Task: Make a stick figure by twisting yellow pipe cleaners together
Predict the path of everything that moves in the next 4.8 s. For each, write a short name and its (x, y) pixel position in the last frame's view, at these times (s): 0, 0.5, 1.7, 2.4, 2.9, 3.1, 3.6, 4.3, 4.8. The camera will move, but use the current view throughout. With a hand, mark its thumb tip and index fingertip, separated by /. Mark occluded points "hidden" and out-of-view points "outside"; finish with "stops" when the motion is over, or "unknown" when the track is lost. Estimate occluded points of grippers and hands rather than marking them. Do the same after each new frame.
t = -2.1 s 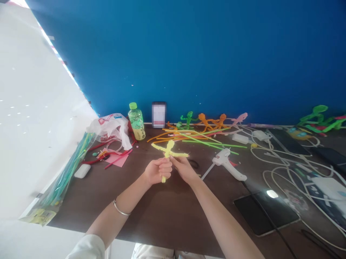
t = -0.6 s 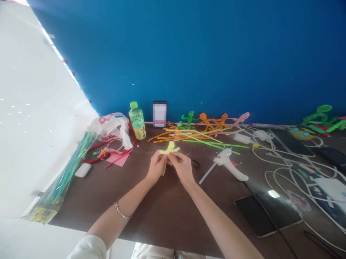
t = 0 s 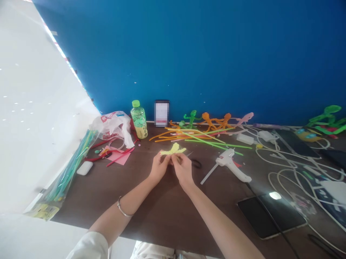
left hand: (171, 155)/(172, 156) (170, 153)/(170, 155) (173, 154)/(175, 170) (172, 160)/(173, 154) (170, 154)/(171, 155) (169, 153)/(169, 155) (170, 159)/(166, 160) (173, 160)/(173, 160) (168, 153)/(170, 155)

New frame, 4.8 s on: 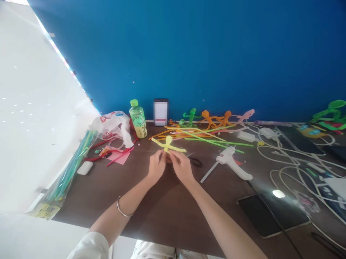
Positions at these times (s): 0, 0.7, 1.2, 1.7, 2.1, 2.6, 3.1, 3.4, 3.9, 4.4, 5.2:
left hand: (167, 151)/(169, 154) (170, 157)/(167, 158) (172, 156)/(173, 155) (169, 152)/(171, 152) (169, 153)/(171, 155) (171, 158)/(168, 160) (174, 161)/(173, 155) (171, 154)/(173, 153) (169, 152)/(170, 153) (170, 161)/(164, 163) (169, 155)/(172, 157)
right hand: (171, 155)/(167, 151) (173, 153)/(171, 158) (173, 151)/(171, 153) (172, 152)/(170, 151) (173, 152)/(171, 152) (173, 155)/(173, 160) (171, 153)/(171, 154) (172, 153)/(170, 151) (173, 152)/(171, 153) (173, 156)/(168, 157) (171, 152)/(169, 151)

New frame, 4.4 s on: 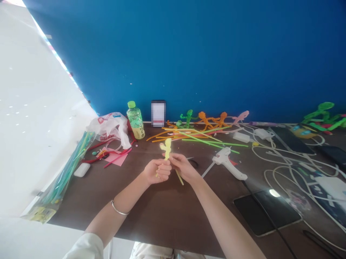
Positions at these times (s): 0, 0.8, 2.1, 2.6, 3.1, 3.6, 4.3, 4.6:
yellow pipe cleaner stick figure: (167, 155) (165, 151) (167, 154) (167, 151) (167, 153) (167, 155) (165, 149) (163, 148)
left hand: (167, 161)/(161, 164) (166, 156)/(169, 157) (167, 158)/(165, 161) (168, 158)/(168, 156) (166, 160)/(165, 158) (169, 159)/(169, 164) (166, 153)/(169, 156) (165, 153)/(166, 156)
right hand: (169, 157)/(165, 158) (168, 153)/(166, 152) (169, 156)/(167, 159) (169, 154)/(167, 152) (169, 156)/(166, 154) (169, 156)/(170, 162) (169, 155)/(167, 154) (172, 152)/(170, 153)

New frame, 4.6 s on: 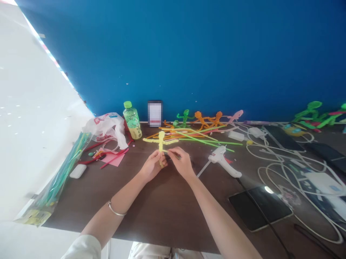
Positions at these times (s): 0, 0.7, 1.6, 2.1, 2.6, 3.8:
yellow pipe cleaner stick figure: (161, 147) (165, 162) (167, 150) (161, 148) (162, 156) (165, 155)
left hand: (162, 153)/(163, 155) (162, 168)/(154, 170) (167, 158)/(164, 151) (163, 153)/(164, 153) (164, 165)/(158, 166) (163, 160)/(158, 162)
right hand: (169, 152)/(167, 152) (165, 162)/(161, 165) (166, 153)/(166, 154) (168, 153)/(166, 153) (166, 161)/(162, 161) (167, 156)/(166, 157)

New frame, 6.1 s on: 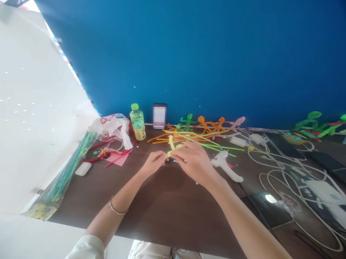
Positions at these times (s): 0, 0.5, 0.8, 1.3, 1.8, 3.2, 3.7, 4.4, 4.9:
yellow pipe cleaner stick figure: (170, 153) (171, 157) (179, 176) (171, 151) (170, 151) (173, 156) stops
left hand: (167, 154)/(167, 161) (167, 160)/(164, 164) (174, 173)/(170, 179) (167, 154)/(167, 160) (169, 156)/(169, 161) (172, 158)/(173, 163) (173, 164)/(172, 167) (174, 163)/(176, 166) (174, 162)/(174, 170)
right hand: (176, 153)/(173, 156) (175, 158)/(175, 154) (177, 162)/(175, 159) (177, 152)/(174, 156) (174, 153)/(176, 151) (175, 157)/(175, 159) stops

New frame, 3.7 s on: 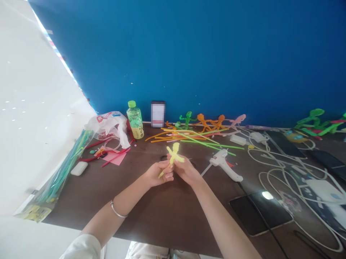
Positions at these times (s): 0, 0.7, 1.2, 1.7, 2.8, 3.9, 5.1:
yellow pipe cleaner stick figure: (172, 158) (173, 155) (173, 156) (173, 156) (172, 155) (163, 151) (164, 152)
left hand: (171, 163)/(170, 167) (172, 162)/(173, 165) (172, 161)/(172, 169) (172, 161)/(173, 167) (171, 160)/(173, 165) (167, 155)/(171, 153) (167, 156)/(170, 154)

